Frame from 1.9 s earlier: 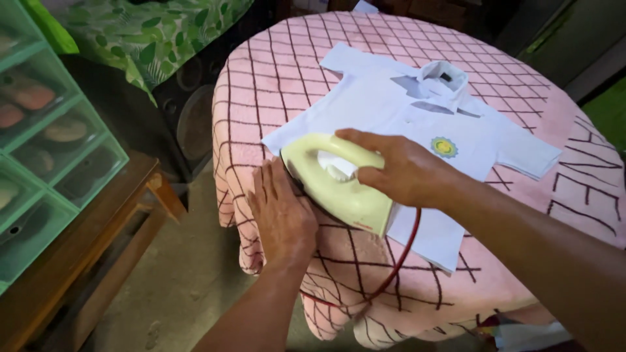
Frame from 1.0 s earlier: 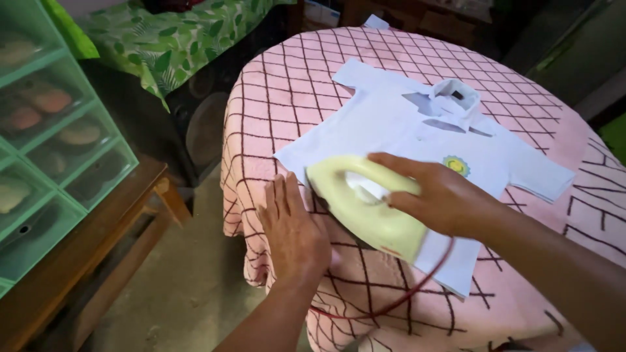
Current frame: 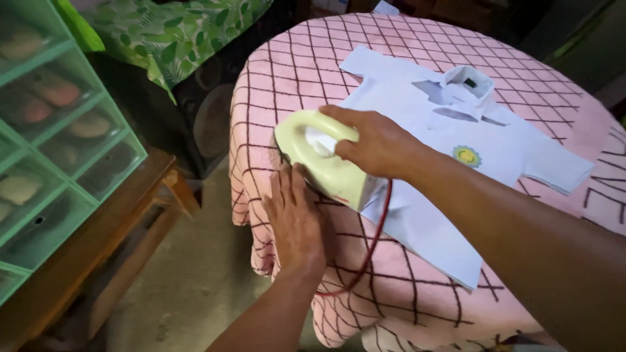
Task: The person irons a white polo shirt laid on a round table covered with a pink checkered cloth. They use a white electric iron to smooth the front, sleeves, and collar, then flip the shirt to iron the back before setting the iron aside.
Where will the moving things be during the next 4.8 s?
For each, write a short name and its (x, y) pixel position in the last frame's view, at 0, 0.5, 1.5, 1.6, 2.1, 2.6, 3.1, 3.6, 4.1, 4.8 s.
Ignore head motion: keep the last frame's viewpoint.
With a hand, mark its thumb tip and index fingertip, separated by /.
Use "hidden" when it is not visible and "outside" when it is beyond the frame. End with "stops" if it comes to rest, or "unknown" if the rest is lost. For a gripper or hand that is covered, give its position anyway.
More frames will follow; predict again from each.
cream electric iron: (324, 156) (437, 251) (519, 268) (517, 272) (488, 273) (425, 224) (485, 247) (481, 238) (434, 189) (458, 216)
white collared shirt: (435, 145) (435, 145) (419, 148) (421, 150) (411, 141) stops
left hand: (309, 207)/(296, 166) (321, 206)/(314, 169) (409, 196)/(402, 197) (400, 193)/(391, 189) (348, 193)/(335, 175) (335, 183)/(326, 170) (352, 197)/(338, 179) (356, 196)/(353, 167) (386, 211)/(373, 174) (388, 216)/(376, 177)
right hand: (343, 153)/(326, 112) (461, 254)/(449, 210) (551, 274)/(558, 228) (548, 278)/(557, 232) (518, 281)/(512, 236) (450, 230)/(436, 178) (506, 247)/(505, 204) (502, 239)/(507, 201) (455, 190)/(453, 148) (473, 215)/(477, 170)

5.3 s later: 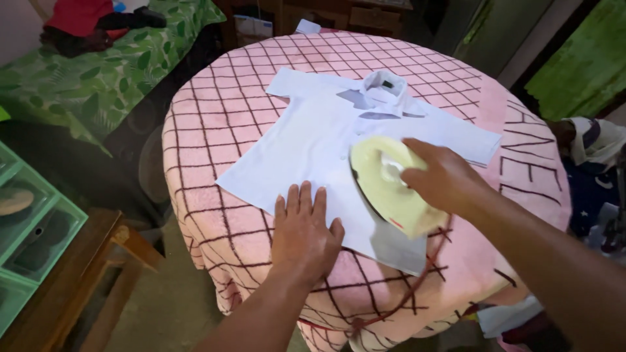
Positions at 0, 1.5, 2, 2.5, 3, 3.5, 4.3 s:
cream electric iron: (392, 183) (318, 213) (281, 168) (267, 161) (285, 135) (291, 142) (287, 151)
left hand: (338, 220)/(319, 187) (260, 198)/(254, 176) (253, 187)/(254, 159) (237, 186)/(245, 161) (235, 169)/(245, 159) (280, 134)/(292, 115) (269, 140)/(283, 116)
right hand: (406, 175)/(409, 143) (325, 205)/(324, 165) (282, 151)/(303, 122) (271, 148)/(300, 126) (285, 119)/(309, 101) (298, 127)/(331, 115) (292, 144)/(331, 131)

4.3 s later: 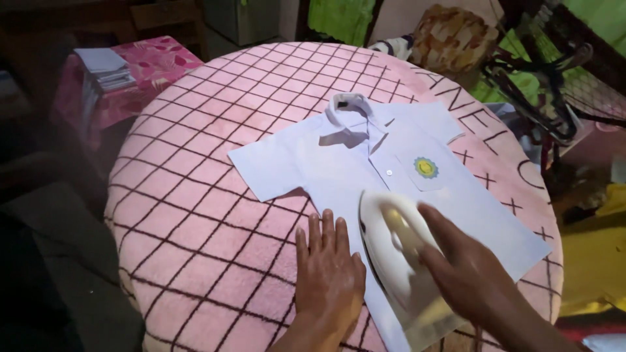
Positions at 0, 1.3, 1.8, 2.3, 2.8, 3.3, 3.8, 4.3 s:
cream electric iron: (403, 256) (270, 149) (242, 164) (237, 180) (243, 184) (231, 170) (248, 153) (265, 124)
left hand: (357, 257)/(338, 218) (249, 201)/(245, 176) (219, 183)/(217, 154) (208, 179)/(207, 152) (204, 178)/(206, 153) (199, 181)/(203, 154) (230, 158)/(245, 137) (223, 160)/(237, 136)
right hand: (421, 249)/(426, 206) (273, 130)/(285, 103) (244, 151)/(260, 121) (244, 174)/(257, 139) (255, 179)/(267, 156) (226, 152)/(255, 129) (252, 139)/(290, 127) (270, 103)/(305, 94)

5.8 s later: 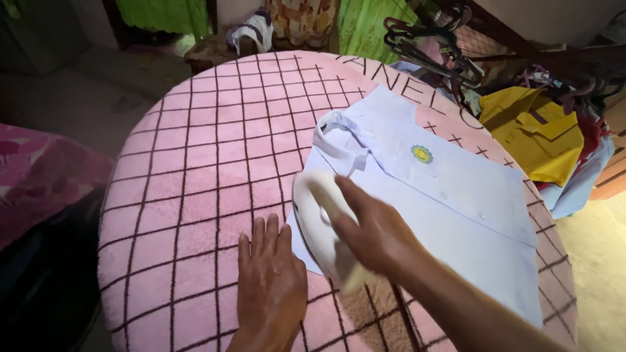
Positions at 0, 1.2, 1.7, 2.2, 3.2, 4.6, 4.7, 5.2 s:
cream electric iron: (326, 225) (324, 261) (332, 289) (318, 265) (383, 302) (243, 283) (242, 285) (238, 290)
left hand: (293, 255)/(281, 225) (282, 266)/(271, 243) (268, 271)/(256, 248) (295, 311)/(266, 274) (285, 330)/(261, 302) outside outside outside
right hand: (325, 206)/(340, 169) (329, 252)/(338, 205) (356, 296)/(338, 240) (340, 268)/(318, 219) (416, 314)/(380, 258) outside/(245, 329) outside/(251, 327) outside/(269, 348)

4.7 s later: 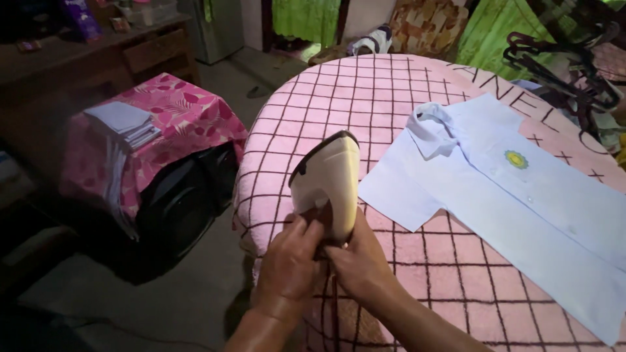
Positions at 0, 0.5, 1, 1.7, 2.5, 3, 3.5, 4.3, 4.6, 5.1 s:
white collared shirt: (504, 198) (504, 198) (504, 198) (504, 198) (504, 198) (504, 198) (483, 190) (512, 190) (551, 198) (617, 217)
left hand: (311, 253)/(318, 233) (321, 241)/(320, 213) (332, 246)/(325, 221) (459, 266)/(434, 254) (476, 202)/(453, 190) (451, 159)/(438, 149) (413, 152)/(400, 142) (447, 141)/(441, 125) (503, 153)/(497, 146) outside/(622, 206)
right hand: (323, 246)/(328, 207) (333, 253)/(336, 224) (386, 262)/(380, 232) (499, 266)/(482, 247) (526, 198)/(516, 194) (485, 136)/(478, 135) (461, 116)/(453, 107) (492, 123)/(492, 116) (544, 138)/(541, 133) (623, 181)/(615, 173)

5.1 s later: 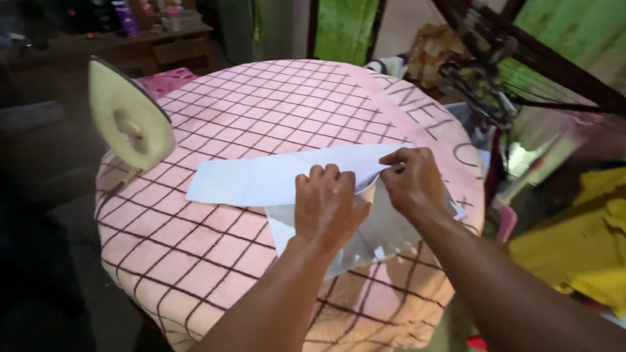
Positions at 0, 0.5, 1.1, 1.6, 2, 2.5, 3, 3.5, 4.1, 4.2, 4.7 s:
white collared shirt: (357, 200) (353, 224) (539, 310) outside outside outside outside outside outside outside (443, 262)
left hand: (359, 201)/(348, 185) (434, 214)/(422, 217) (587, 252)/(603, 241) outside outside outside outside outside (557, 287)/(511, 262) (508, 257)/(469, 236) (353, 190)/(342, 190)
right hand: (387, 171)/(386, 164) (455, 216)/(447, 219) (592, 270)/(578, 255) outside outside outside outside outside (625, 256)/(600, 239) (591, 237)/(566, 219) (438, 187)/(435, 176)

